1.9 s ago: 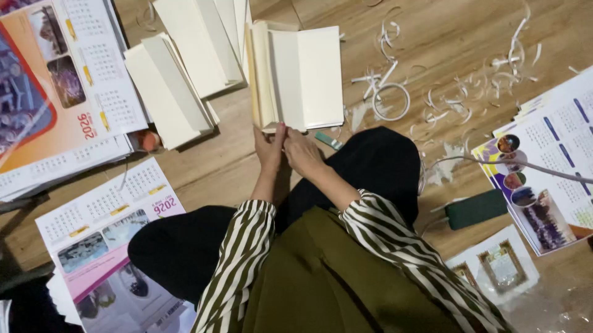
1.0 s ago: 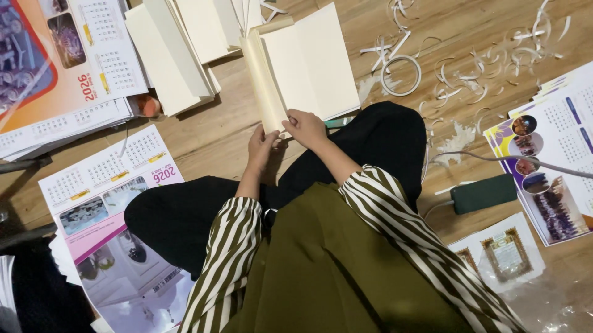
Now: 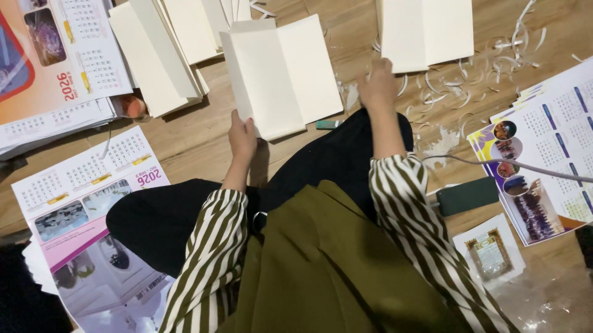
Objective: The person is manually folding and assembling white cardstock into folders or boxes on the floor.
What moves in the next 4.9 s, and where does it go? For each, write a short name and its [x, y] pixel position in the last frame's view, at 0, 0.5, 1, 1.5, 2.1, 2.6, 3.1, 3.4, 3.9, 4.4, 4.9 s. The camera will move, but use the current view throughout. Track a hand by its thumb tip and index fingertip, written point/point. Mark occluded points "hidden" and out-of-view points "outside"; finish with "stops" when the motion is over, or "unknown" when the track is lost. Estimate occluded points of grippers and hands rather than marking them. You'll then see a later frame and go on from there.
stack of flat cream cardstock blanks: [282, 78] [239, 94] [258, 102] [252, 89] [257, 79] stops
cream cardstock folder sheet: [282, 78] [242, 91] [256, 102] [247, 90] [248, 62] [248, 62] [244, 77] [246, 86] [249, 84] [251, 75] [253, 78]
small green stapler: [327, 125] [325, 118] [346, 92] stops
pile of folded cream folders: [204, 26] [204, 26] [204, 26] [204, 26] outside outside hidden hidden hidden hidden hidden
left hand: [247, 121]/[242, 111] [231, 142]/[219, 135] [242, 144]/[233, 140] [232, 118]/[203, 97] [195, 42]/outside [193, 11]/outside [268, 142]/[259, 127] [266, 141]/[257, 128] [260, 137]/[254, 130] [251, 96]/[238, 61] [246, 85]/[213, 37]
right hand: [361, 74]/[375, 64] [333, 123]/[335, 109] [319, 99]/[313, 90] [303, 97]/[311, 62] [282, 145]/[253, 115] [273, 121]/[253, 115] [275, 129]/[276, 122] [285, 133]/[284, 122] [280, 127]/[280, 116] [274, 121]/[265, 109] [274, 118]/[263, 106]

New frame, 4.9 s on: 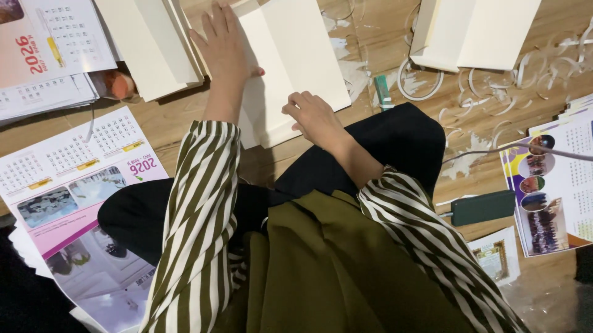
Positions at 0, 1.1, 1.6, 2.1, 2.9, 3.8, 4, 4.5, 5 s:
left hand: [262, 71]/[223, 6] [274, 118]/[259, 35] [273, 122]/[261, 36] [277, 122]/[262, 38] [278, 125]/[263, 42] stops
right hand: [296, 125]/[285, 110] [286, 121]/[287, 108] [286, 116]/[287, 107] [270, 5]/[275, 10] [266, 3]/[263, 1] [269, 3]/[266, 2] [268, 3]/[270, 3] [273, 8]/[267, 4] [263, 1]/outside

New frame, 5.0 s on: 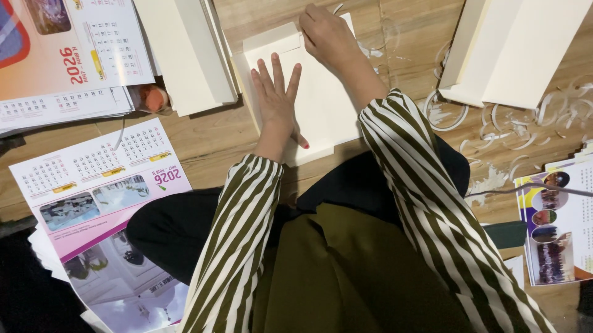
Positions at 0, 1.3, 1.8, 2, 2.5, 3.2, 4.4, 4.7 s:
right hand: [304, 27]/[306, 26] [465, 29]/[468, 42] [342, 140]/[346, 141] [341, 141]/[345, 141] [340, 140]/[341, 140] [340, 138]/[339, 133] [341, 137]/[339, 133] [343, 141]/[340, 135]

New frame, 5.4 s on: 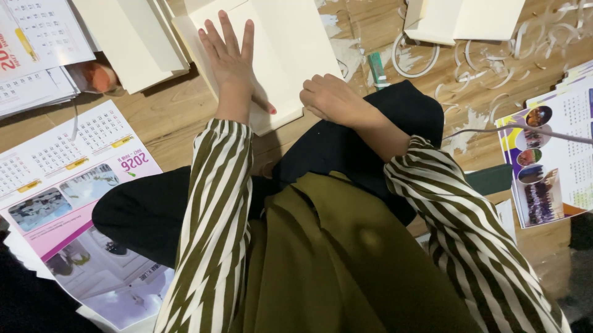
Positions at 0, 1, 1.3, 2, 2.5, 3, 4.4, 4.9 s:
cream cardstock folder sheet: [265, 57] [264, 52] [264, 52] [264, 52] [264, 52] [264, 52] [260, 52] [264, 45]
right hand: [308, 102]/[314, 104] [345, 93]/[351, 78] [322, 112]/[333, 99] [323, 108]/[326, 93] [324, 107]/[327, 90] [325, 108]/[331, 88] [308, 94]/[327, 59] [308, 90]/[320, 63]

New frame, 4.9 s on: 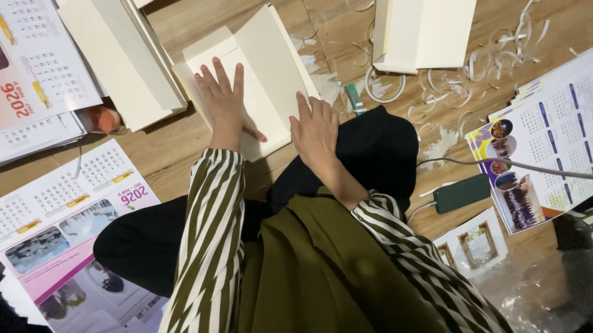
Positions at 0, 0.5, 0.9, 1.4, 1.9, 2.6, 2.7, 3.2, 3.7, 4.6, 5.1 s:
cream cardstock folder sheet: [252, 83] [251, 86] [244, 92] [241, 95] [247, 100] [247, 102] [247, 102] [249, 102] [247, 99] [247, 104] [244, 104]
left hand: [263, 140]/[238, 63] [262, 141]/[237, 65] [260, 141]/[238, 66] [250, 131]/[232, 75] [257, 126]/[238, 80] [255, 110]/[227, 74] [254, 105]/[229, 74] [256, 120]/[235, 78] [257, 132]/[237, 79] [253, 123]/[233, 81] [253, 137]/[221, 77]
right hand: [293, 117]/[302, 94] [292, 115]/[302, 89] [286, 108]/[267, 104] [249, 115]/[245, 80] [232, 90]/[232, 50] [232, 89]/[233, 52] [237, 91]/[236, 55] [274, 136]/[265, 103] [296, 176]/[286, 142] [233, 95]/[232, 52] [232, 95]/[234, 52]

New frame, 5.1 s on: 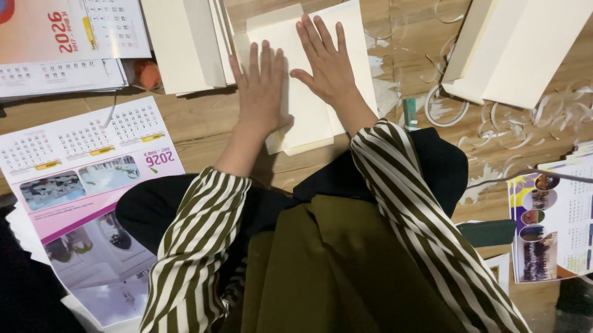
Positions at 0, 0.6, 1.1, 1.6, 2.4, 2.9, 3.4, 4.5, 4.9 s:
cream cardstock folder sheet: [288, 81] [295, 87] [294, 83] [292, 78] [290, 80] [287, 76] [290, 76] [291, 102] [289, 128]
left hand: [293, 120]/[278, 49] [295, 130]/[287, 42] [292, 137]/[293, 52] [295, 136]/[291, 51] [293, 116]/[291, 32] [292, 91]/[286, 9] [293, 89]/[312, 22] [269, 115]/[266, 107] [274, 144]/[279, 134]
right hand: [286, 72]/[300, 25] [306, 129]/[305, 78] [313, 139]/[313, 73] [294, 79]/[302, 24] [302, 87]/[304, 33] [326, 142]/[327, 110] [332, 157]/[333, 131] [345, 137]/[340, 118] [324, 146]/[329, 146]

